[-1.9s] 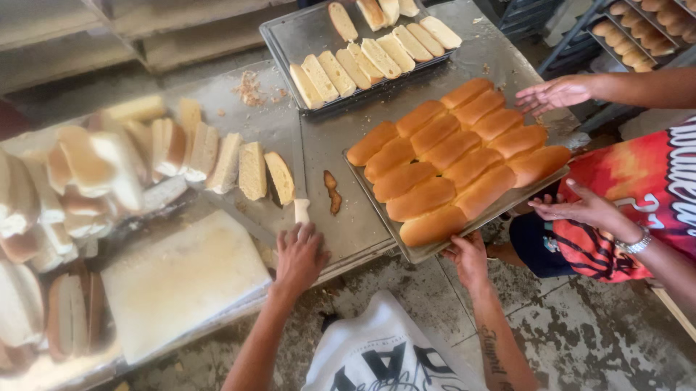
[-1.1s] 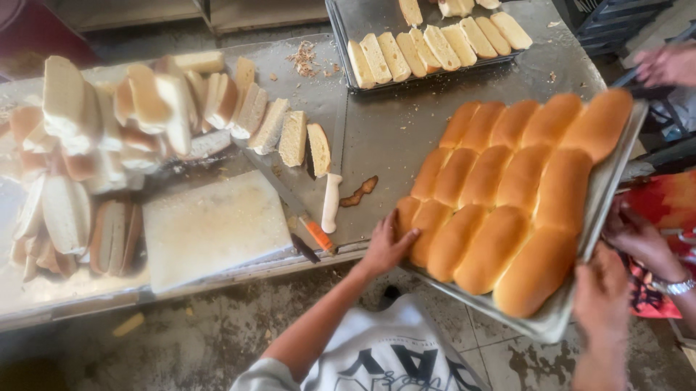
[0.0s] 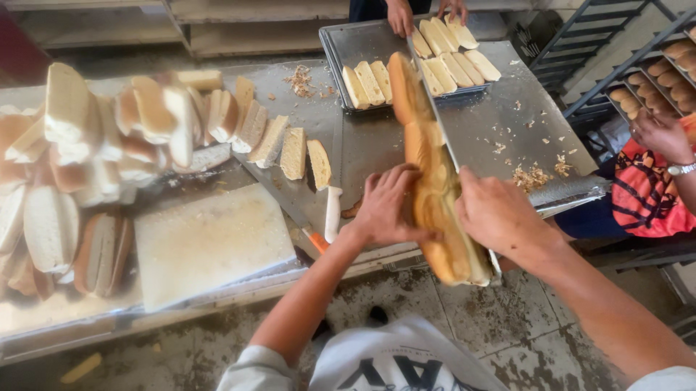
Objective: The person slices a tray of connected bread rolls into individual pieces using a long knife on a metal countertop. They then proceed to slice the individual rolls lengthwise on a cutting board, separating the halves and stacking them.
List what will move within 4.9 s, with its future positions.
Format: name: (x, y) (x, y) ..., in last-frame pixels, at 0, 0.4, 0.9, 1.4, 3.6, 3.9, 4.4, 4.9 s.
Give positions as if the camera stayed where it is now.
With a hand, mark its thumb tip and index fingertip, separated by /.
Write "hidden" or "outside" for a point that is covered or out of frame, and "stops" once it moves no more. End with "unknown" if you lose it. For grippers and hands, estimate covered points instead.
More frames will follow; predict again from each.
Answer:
metal baking tray: (451, 161) (450, 165) (493, 156) (574, 164) outside outside outside hidden
slab of connected bread rolls: (435, 174) (418, 190) (414, 195) (417, 197) (387, 194) stops
left hand: (438, 234)/(416, 171) (423, 230)/(409, 174) (457, 257)/(442, 203) (451, 257)/(433, 205) outside outside (221, 304)/(223, 291) (347, 275)/(348, 262)
right hand: (460, 197)/(467, 187) (451, 206)/(462, 193) (511, 175)/(518, 157) (599, 189)/(600, 174) (171, 376)/(174, 364) (220, 370)/(223, 357) (414, 288)/(412, 274) (452, 264)/(450, 251)

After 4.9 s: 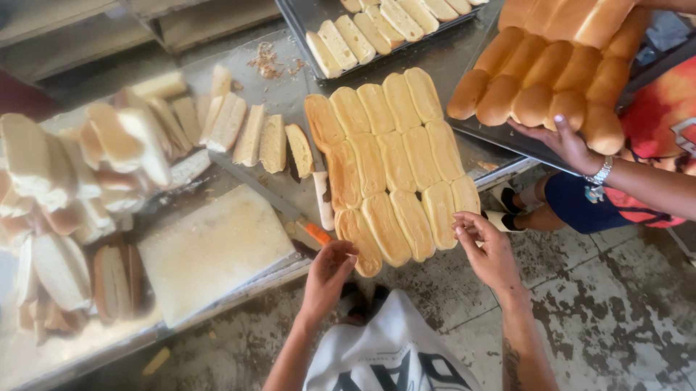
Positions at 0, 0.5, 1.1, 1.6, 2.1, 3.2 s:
slab of connected bread rolls: (549, 65) (549, 65) (549, 65) (549, 65) (548, 56) (360, 190)
left hand: (353, 260)/(352, 247) (357, 248)/(357, 235) (365, 209)/(365, 196) (437, 150)/(438, 135) (438, 146)/(437, 135) (340, 226)/(339, 206)
right hand: (459, 230)/(455, 216) (486, 220)/(486, 204) (527, 180)/(526, 164) (650, 71)/(655, 66) (608, 59)/(606, 61) (336, 191)/(344, 135)

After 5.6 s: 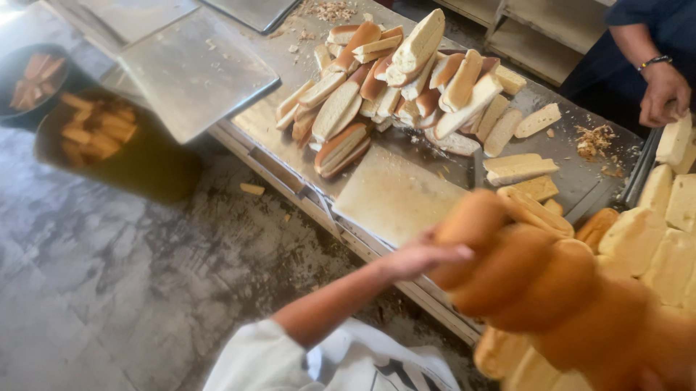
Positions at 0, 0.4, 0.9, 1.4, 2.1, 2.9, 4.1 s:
long knife with orange handle: (478, 174) (478, 174) (491, 240) (488, 268) (460, 226) (423, 272) (427, 261)
golden bread roll: (468, 234) (355, 185) (359, 190) (359, 190) (359, 190) (359, 190) (387, 185)
golden bread roll: (511, 272) (376, 205) (384, 203) (384, 203) (384, 203) (384, 203) (420, 206)
golden bread roll: (560, 299) (403, 213) (411, 209) (411, 209) (411, 209) (420, 211) (470, 189)
golden bread roll: (609, 326) (430, 218) (435, 224) (435, 224) (450, 217) (498, 213) (498, 213)
golden bread roll: (663, 350) (463, 220) (527, 229) stops
left hand: (464, 252)/(469, 229) (358, 187)/(340, 168) (348, 73)/(299, 21) (431, 241)/(442, 197) (448, 246)/(460, 200) (413, 235)/(429, 186) (411, 238)/(422, 181)
right hand: (625, 357)/(627, 336) (454, 237)/(474, 225) (475, 298)/(495, 293) (468, 333)/(483, 325) (438, 283)/(459, 259) (387, 337)/(412, 308) (407, 328)/(425, 301)

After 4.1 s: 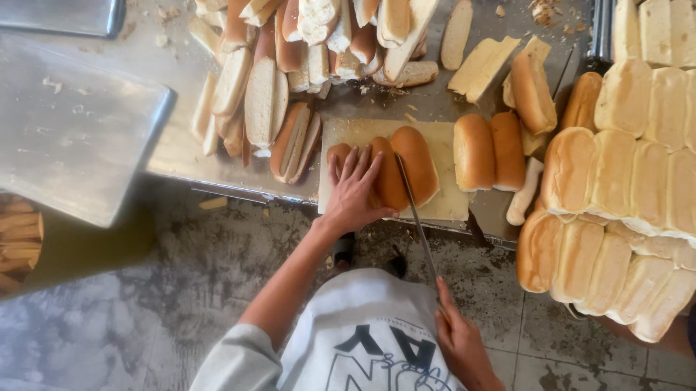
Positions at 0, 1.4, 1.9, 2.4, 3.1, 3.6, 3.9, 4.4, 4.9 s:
long knife with orange handle: (419, 223) (375, 193) (405, 188) (390, 202) (374, 167) (383, 194) (396, 221) (369, 199) (390, 226)
golden bread roll: (339, 163) (328, 178) (367, 180) (371, 179) (374, 179) (371, 179) (353, 180) (359, 183) (360, 177)
golden bread roll: (386, 174) (356, 180) (406, 142) stops
left hand: (395, 218)/(377, 151) (367, 191)/(330, 147) (362, 191)/(377, 172) (377, 206)/(352, 143) (381, 207)/(354, 144) (381, 215)/(350, 147) (362, 219)/(323, 156) (367, 223)/(343, 155) (357, 218)/(362, 160)
right hand: (435, 313)/(439, 276) (400, 278)/(403, 244) (427, 269)/(431, 238) (418, 285)/(417, 250) (404, 249)/(405, 215) (415, 271)/(414, 238) (429, 304)/(426, 271) (401, 275)/(398, 240) (427, 304)/(422, 272)

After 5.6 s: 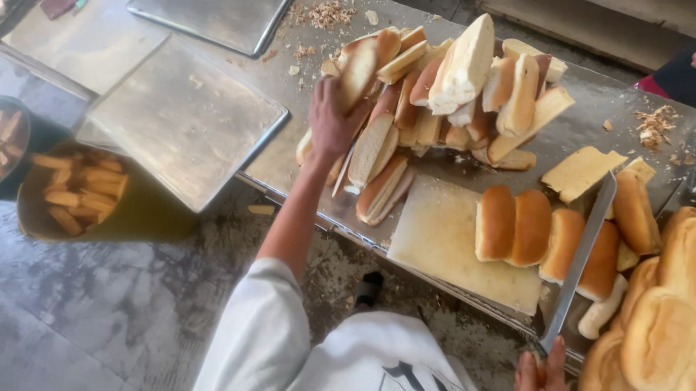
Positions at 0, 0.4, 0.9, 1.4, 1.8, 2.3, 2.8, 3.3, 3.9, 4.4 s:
long knife with orange handle: (580, 261) (568, 282) (593, 307) (491, 293) (478, 242) (474, 240) (472, 250) (455, 265) (449, 256) (523, 304)
golden bread roll: (357, 74) (363, 105) stops
golden bread roll: (495, 224) (495, 224) (497, 230) (460, 251) (474, 254) (474, 252) (475, 254) (456, 253) (457, 257) (484, 267)
left hand: (373, 113)/(352, 88) (433, 175)/(422, 144) (489, 230)/(472, 191) (463, 287)/(437, 255) (472, 292)/(469, 221) (473, 290)/(468, 221) (469, 291)/(473, 220) (452, 293)/(437, 227) (451, 302)/(465, 241) (459, 266)/(489, 249)
right hand: (530, 358)/(555, 337) (514, 370)/(549, 350) outside/(572, 380) outside/(510, 367) (480, 331)/(491, 300) (477, 332)/(488, 301) (472, 338)/(483, 307) (466, 361)/(473, 326) (460, 350)/(468, 316) outside/(534, 379)

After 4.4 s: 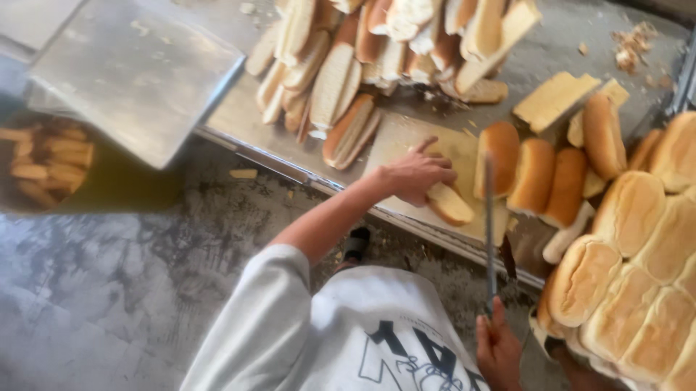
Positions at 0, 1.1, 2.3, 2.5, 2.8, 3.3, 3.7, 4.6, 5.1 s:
long knife with orange handle: (489, 234) (569, 228) (448, 177) (449, 204) (458, 243) (428, 209) (425, 201) (567, 196) (611, 239)
golden bread roll: (444, 198) (340, 37) (340, 37) (340, 37) (340, 37) (340, 37) (340, 37) hidden hidden
golden bread roll: (497, 159) (513, 175) (450, 186) (447, 190) (433, 191) (429, 198) (431, 197) (349, 6) (369, 12)
left hand: (423, 201)/(451, 181) (522, 177)/(499, 140) (448, 226)/(440, 151) (444, 226)/(446, 155) (428, 225)/(418, 157) (423, 232)/(419, 164) (426, 236)/(441, 176) (360, 59)/(335, 13) (553, 175)/(527, 154)
right hand: (481, 324)/(499, 300) (506, 318)/(540, 296) (451, 263)/(462, 234) (455, 293)/(465, 263) (464, 338)/(475, 305) (441, 295)/(449, 261) (439, 283)/(447, 250) (506, 290)/(540, 270) (527, 318)/(567, 301)

